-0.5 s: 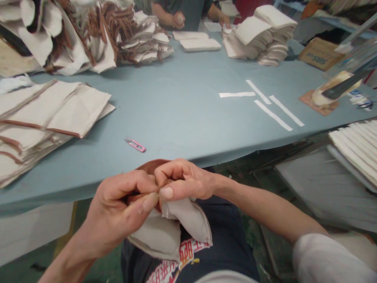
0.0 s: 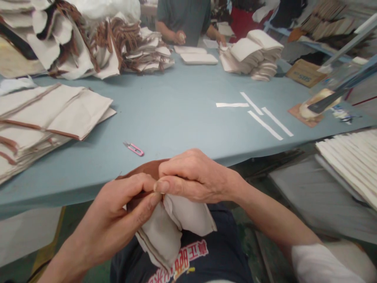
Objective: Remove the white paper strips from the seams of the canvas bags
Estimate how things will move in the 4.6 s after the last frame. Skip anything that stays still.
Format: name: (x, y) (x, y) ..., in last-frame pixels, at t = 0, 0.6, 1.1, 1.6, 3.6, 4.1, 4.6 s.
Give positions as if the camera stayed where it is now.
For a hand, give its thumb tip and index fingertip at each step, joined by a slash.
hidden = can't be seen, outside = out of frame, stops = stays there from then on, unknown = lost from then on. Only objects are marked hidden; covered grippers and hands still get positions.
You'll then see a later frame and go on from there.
cream canvas bag with brown lining: (171, 214) (166, 217) (171, 213) (167, 210) (189, 182) (183, 191) (186, 200)
left hand: (160, 189)/(156, 208) (160, 192)/(151, 208) (127, 160)/(141, 198) (157, 164)/(159, 195) (136, 154)/(166, 167) (168, 181)/(166, 192) (172, 190)/(179, 194)
right hand: (152, 185)/(178, 189) (148, 193)/(175, 192) (186, 165)/(196, 175) (177, 160)/(181, 167) (196, 148)/(206, 161) (189, 157)/(194, 169) (183, 169)/(185, 172)

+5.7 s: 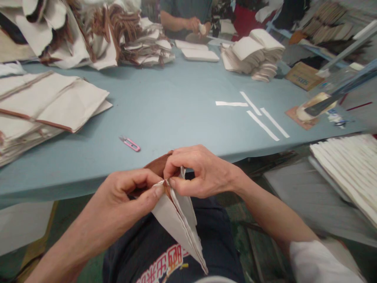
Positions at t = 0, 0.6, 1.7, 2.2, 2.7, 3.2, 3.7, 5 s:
cream canvas bag with brown lining: (176, 211) (174, 218) (172, 217) (163, 219) (163, 222) (160, 235) (163, 234) (172, 196)
left hand: (168, 187)/(166, 202) (153, 189)/(149, 202) (134, 203)/(158, 194) (143, 193)/(142, 204) (143, 195)/(146, 202) (143, 202)/(135, 225) (149, 202)/(141, 219) unknown
right hand: (174, 179)/(171, 186) (167, 187)/(166, 190) (163, 189)/(160, 196) (172, 189)/(162, 199) (171, 189)/(160, 200) (168, 196)/(158, 210) (155, 197)/(162, 201) (188, 233)/(181, 197)

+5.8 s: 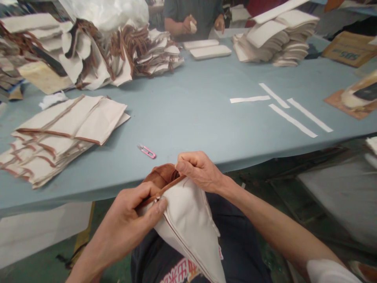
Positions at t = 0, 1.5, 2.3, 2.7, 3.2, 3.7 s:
cream canvas bag with brown lining: (183, 216) hidden (191, 170) (180, 200) (170, 218) (178, 227)
white paper strip: (250, 99) (250, 99) (197, 129) (178, 165) (179, 180) (173, 195)
right hand: (170, 164)/(189, 174) (240, 107)/(244, 102) (209, 126)/(205, 138) (195, 142)/(199, 165) (184, 161)/(192, 179) (163, 190)/(168, 186)

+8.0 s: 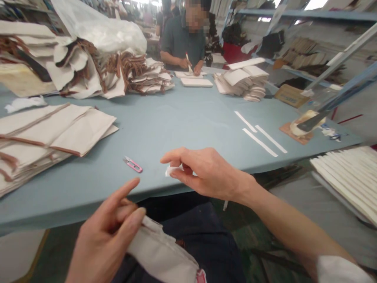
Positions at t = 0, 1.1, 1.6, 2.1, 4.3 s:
cream canvas bag with brown lining: hidden (169, 230) (144, 241) (137, 237) (152, 214)
white paper strip: (171, 170) (165, 177) (148, 216) (153, 232) (162, 222)
right hand: (171, 172)/(158, 165) (163, 171)/(162, 178) (142, 212)/(149, 219) (146, 224)/(154, 228) (154, 214)/(163, 214)

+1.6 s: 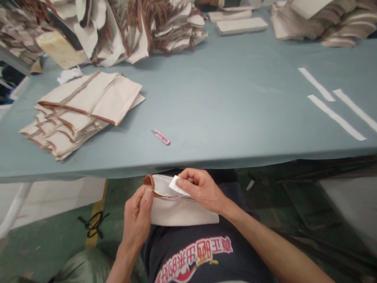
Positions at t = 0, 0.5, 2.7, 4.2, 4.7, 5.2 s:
cream canvas bag with brown lining: (174, 206) (168, 203) (181, 185) (197, 198) (207, 236) (206, 218)
white paper strip: (178, 186) (184, 204) (191, 194) (213, 215) (222, 247) (216, 246)
left hand: (156, 188)/(158, 200) (162, 188)/(166, 204) unknown
right hand: (172, 182)/(178, 188) (177, 196)/(184, 199) (184, 186)/(193, 187) (196, 163)/(206, 183) (189, 211)/(192, 186) (199, 217)/(223, 199)

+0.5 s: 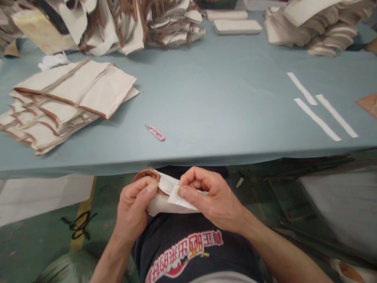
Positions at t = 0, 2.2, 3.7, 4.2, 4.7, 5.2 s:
cream canvas bag with brown lining: (162, 198) (175, 180) (191, 192) (201, 226) (201, 210) (199, 194)
white paper strip: (178, 198) (185, 189) (207, 208) (216, 236) (211, 235) (207, 235)
right hand: (171, 190)/(178, 194) (178, 181)/(187, 182) (191, 158)/(200, 177) (185, 203)/(187, 179) (194, 208)/(217, 191) (195, 196)/(201, 199)

